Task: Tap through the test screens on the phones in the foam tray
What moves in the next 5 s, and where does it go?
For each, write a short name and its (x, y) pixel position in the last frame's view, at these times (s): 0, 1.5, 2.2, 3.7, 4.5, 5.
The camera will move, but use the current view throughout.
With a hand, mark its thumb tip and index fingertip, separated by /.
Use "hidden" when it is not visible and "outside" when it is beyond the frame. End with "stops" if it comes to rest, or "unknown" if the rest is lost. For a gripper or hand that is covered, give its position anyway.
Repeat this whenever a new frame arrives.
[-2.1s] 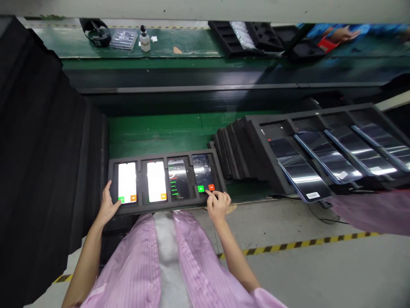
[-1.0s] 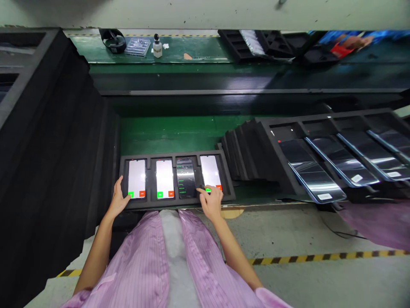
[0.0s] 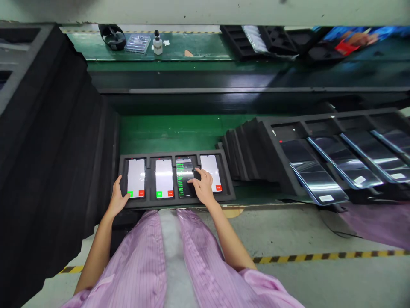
left hand: (129, 192)/(121, 175) (129, 191)/(121, 175) (129, 191)/(121, 174) (128, 193)/(121, 175) (129, 180)/(118, 165) (127, 177)/(117, 164)
right hand: (193, 179)/(188, 183) (184, 175)/(194, 165) (177, 175)/(191, 162) (163, 204)/(159, 195) (168, 178)/(167, 176) (172, 180)/(169, 177)

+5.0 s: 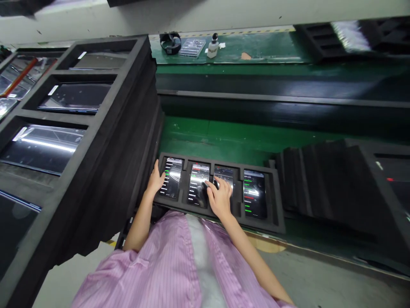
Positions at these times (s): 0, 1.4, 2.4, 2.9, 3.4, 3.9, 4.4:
left hand: (163, 172)/(157, 159) (163, 180)/(156, 164) (164, 178)/(157, 163) (165, 177)/(156, 163) (164, 178)/(161, 165) (163, 178)/(173, 173) (181, 184)/(192, 181)
right hand: (209, 188)/(205, 183) (207, 195)/(202, 190) (264, 199)/(256, 193) (267, 208)/(256, 200) (265, 208)/(259, 200) (265, 207)/(252, 194) (250, 204)/(239, 192)

